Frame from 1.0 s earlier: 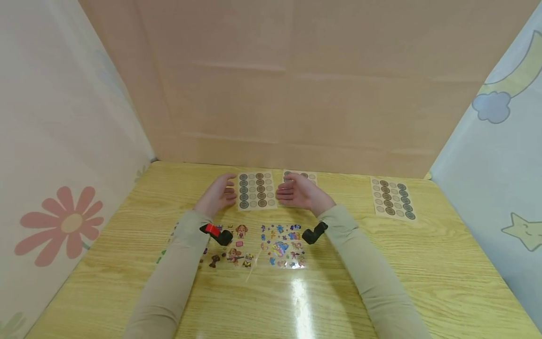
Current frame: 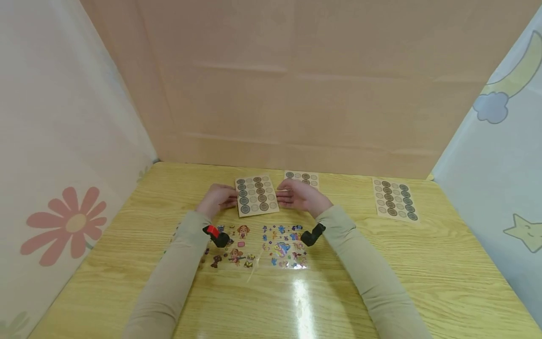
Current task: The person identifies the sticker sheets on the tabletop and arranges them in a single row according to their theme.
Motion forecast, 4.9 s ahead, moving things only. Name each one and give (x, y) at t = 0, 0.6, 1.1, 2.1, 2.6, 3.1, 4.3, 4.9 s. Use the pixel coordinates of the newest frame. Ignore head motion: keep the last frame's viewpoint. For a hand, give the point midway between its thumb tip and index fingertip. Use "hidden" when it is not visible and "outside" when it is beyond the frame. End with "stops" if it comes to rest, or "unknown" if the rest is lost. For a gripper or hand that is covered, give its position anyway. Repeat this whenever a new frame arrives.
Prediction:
tan sheet of round stickers: (257, 196) (264, 198) (287, 213) (332, 241) (338, 245) (334, 243) stops
left hand: (241, 192) (247, 195) (269, 211) (314, 236) (317, 241) (313, 240) stops
right hand: (282, 188) (287, 195) (312, 214) (357, 243) (364, 241) stops

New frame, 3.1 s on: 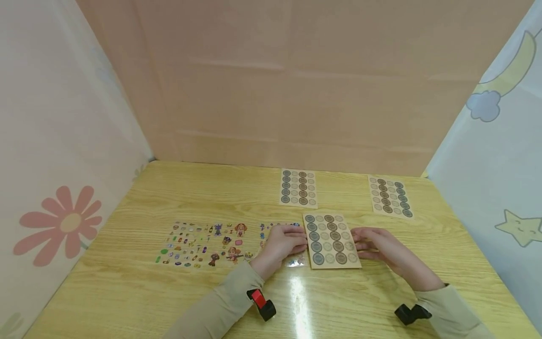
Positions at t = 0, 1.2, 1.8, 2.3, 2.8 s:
left hand: (311, 237) (310, 238) (308, 237) (298, 214) (283, 185)
right hand: (360, 234) (359, 237) (361, 235) (354, 214) (339, 185)

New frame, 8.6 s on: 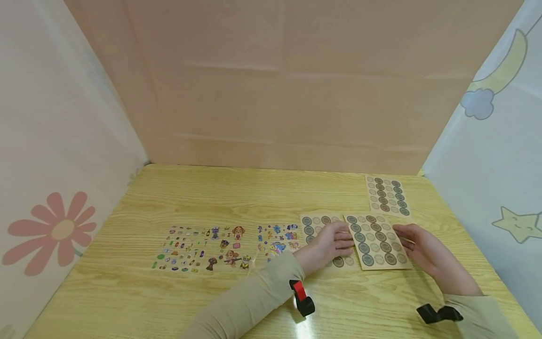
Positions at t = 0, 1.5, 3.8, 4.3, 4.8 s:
left hand: (355, 229) (350, 223) (366, 185) (365, 186) unknown
right hand: (402, 229) (404, 228) (421, 197) unknown

